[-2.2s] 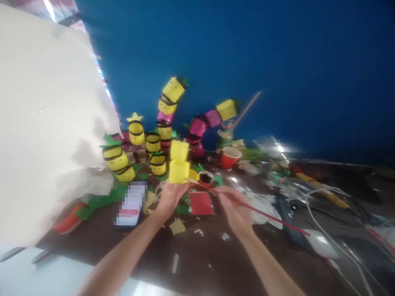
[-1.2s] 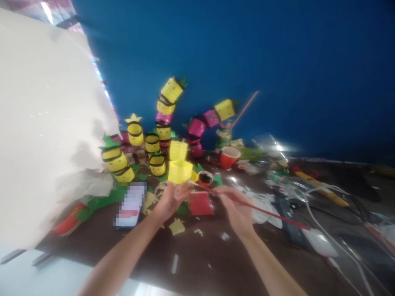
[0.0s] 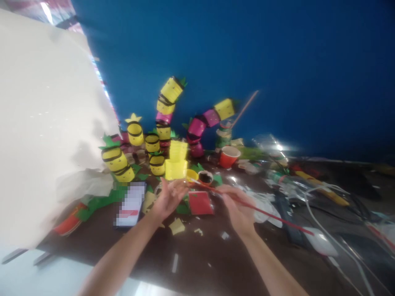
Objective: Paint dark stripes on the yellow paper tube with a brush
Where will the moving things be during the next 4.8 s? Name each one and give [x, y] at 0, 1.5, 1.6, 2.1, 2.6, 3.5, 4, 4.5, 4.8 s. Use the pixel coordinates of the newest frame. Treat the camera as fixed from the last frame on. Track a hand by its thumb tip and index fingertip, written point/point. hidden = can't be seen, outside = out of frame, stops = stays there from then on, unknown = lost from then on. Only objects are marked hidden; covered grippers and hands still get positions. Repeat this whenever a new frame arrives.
long red paintbrush: [248, 206] [249, 202] [245, 200] [246, 198] [250, 196] [218, 144] [231, 174] [236, 194] [235, 193]
left hand: [161, 176]/[183, 179] [161, 176]/[184, 179] [162, 176]/[184, 179] [162, 176]/[184, 180] [154, 175]/[178, 176] [155, 171]/[170, 165] [159, 174]/[174, 170] [167, 175]/[176, 172] [169, 175]/[177, 172]
right hand: [222, 192]/[219, 192] [223, 190]/[219, 190] [221, 189]/[216, 189] [222, 186]/[217, 188] [229, 181]/[223, 184] [199, 161]/[199, 167] [222, 167]/[219, 173] [219, 186]/[216, 187] [217, 185]/[213, 187]

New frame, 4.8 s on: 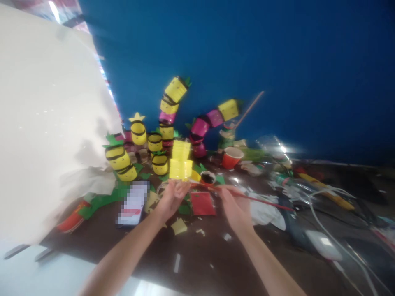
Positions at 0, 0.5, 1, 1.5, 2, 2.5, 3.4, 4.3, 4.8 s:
long red paintbrush: [239, 195] [241, 198] [246, 200] [249, 197] [249, 198] [248, 200] [252, 201] [253, 210] [255, 215]
left hand: [172, 175]/[179, 172] [177, 177]/[179, 177] [177, 176]/[179, 174] [165, 175]/[181, 176] [164, 176]/[183, 180] [166, 177]/[184, 180] [168, 175]/[186, 177] [167, 176]/[185, 181] [166, 176]/[184, 180]
right hand: [221, 186]/[217, 188] [221, 189]/[217, 189] [225, 191]/[221, 190] [227, 186]/[225, 187] [227, 188]/[224, 187] [226, 190]/[222, 190] [234, 191]/[227, 189] [229, 196]/[223, 193] [229, 196]/[223, 195]

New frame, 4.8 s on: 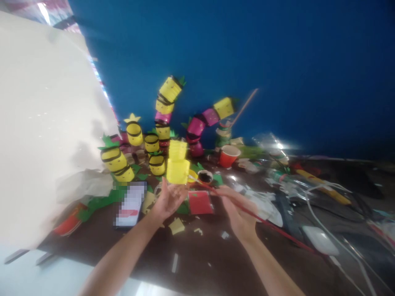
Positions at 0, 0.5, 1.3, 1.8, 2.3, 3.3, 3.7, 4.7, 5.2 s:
long red paintbrush: [250, 213] [254, 215] [247, 213] [248, 214] [252, 209] [250, 205] [244, 196] stops
left hand: [163, 176]/[181, 180] [162, 175]/[178, 183] [179, 183]/[177, 167] [179, 184]/[176, 167] [176, 176]/[177, 167] [177, 177]/[174, 166] [161, 177]/[182, 176] [171, 180]/[183, 178] [172, 181]/[184, 178]
right hand: [224, 195]/[219, 194] [226, 197]/[219, 196] [218, 197]/[212, 197] [218, 196]/[211, 194] [225, 191]/[218, 191] [227, 190]/[220, 189] [236, 185]/[230, 187] [228, 186]/[221, 187] [229, 186]/[222, 186]

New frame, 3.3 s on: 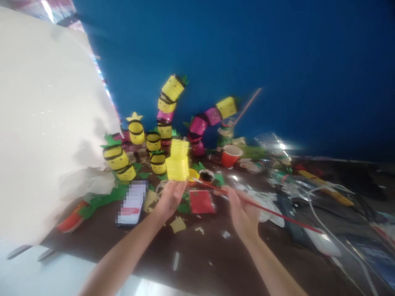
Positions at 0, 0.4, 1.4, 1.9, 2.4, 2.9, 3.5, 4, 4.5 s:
long red paintbrush: [253, 205] [247, 196] [247, 198] [247, 197] [246, 203] [246, 201] [243, 198] stops
left hand: [179, 176]/[176, 165] [163, 175]/[184, 175] [173, 180]/[184, 177] stops
right hand: [229, 190]/[222, 189] [238, 185]/[232, 187] [231, 186]/[224, 187] [232, 186]/[225, 186] [225, 191]/[222, 189] [227, 190]/[224, 187] [226, 187]/[220, 188] [225, 186]/[219, 188] [230, 185]/[223, 188]

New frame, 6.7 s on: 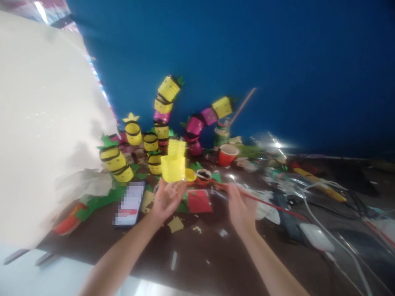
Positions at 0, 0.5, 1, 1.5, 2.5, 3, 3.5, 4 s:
yellow paper tube: [173, 169] [173, 169] [175, 170] [172, 170] [172, 172] [172, 172] [175, 173] [181, 175]
long red paintbrush: [245, 195] [245, 195] [241, 193] [236, 194] [236, 197] [237, 197] [241, 201] [252, 194]
left hand: [162, 178]/[177, 175] [163, 177]/[176, 172] [164, 178]/[176, 172] [168, 180]/[179, 175] [172, 183]/[180, 175] [172, 183]/[182, 176] [173, 182]/[182, 174] [169, 177]/[179, 172]
right hand: [228, 183]/[222, 185] [227, 182]/[221, 186] [224, 184]/[220, 186] [223, 186]/[218, 188] [223, 190]/[219, 189] [221, 190]/[217, 188] [221, 190]/[219, 188] [237, 181]/[234, 182]

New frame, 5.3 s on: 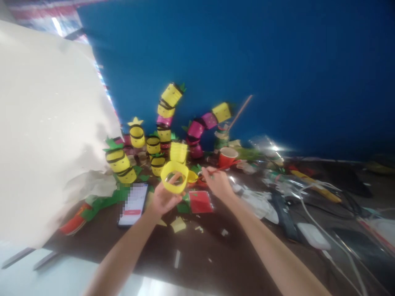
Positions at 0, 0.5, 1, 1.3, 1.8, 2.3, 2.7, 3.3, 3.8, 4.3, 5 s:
yellow paper tube: [174, 177] [177, 173] [177, 171] [176, 169] [174, 167] [175, 168] stops
long red paintbrush: [216, 171] [225, 168] [233, 176] [216, 159] [222, 158] [236, 188] [233, 190] [234, 192] [236, 192] [236, 192] [232, 191]
left hand: [169, 177]/[178, 172] [168, 172]/[177, 169] [162, 172]/[175, 169] [161, 174]/[174, 169] [163, 176]/[172, 172] [161, 175]/[178, 175] [165, 175]/[181, 178] [165, 176]/[178, 180] [164, 177]/[177, 180] [164, 177]/[177, 180] [169, 178]/[181, 177]
right hand: [203, 168]/[205, 178] [215, 161]/[211, 173] [225, 168]/[221, 174] [200, 162]/[202, 169] [209, 155]/[209, 167] [228, 182]/[226, 182] [220, 184]/[217, 186] stops

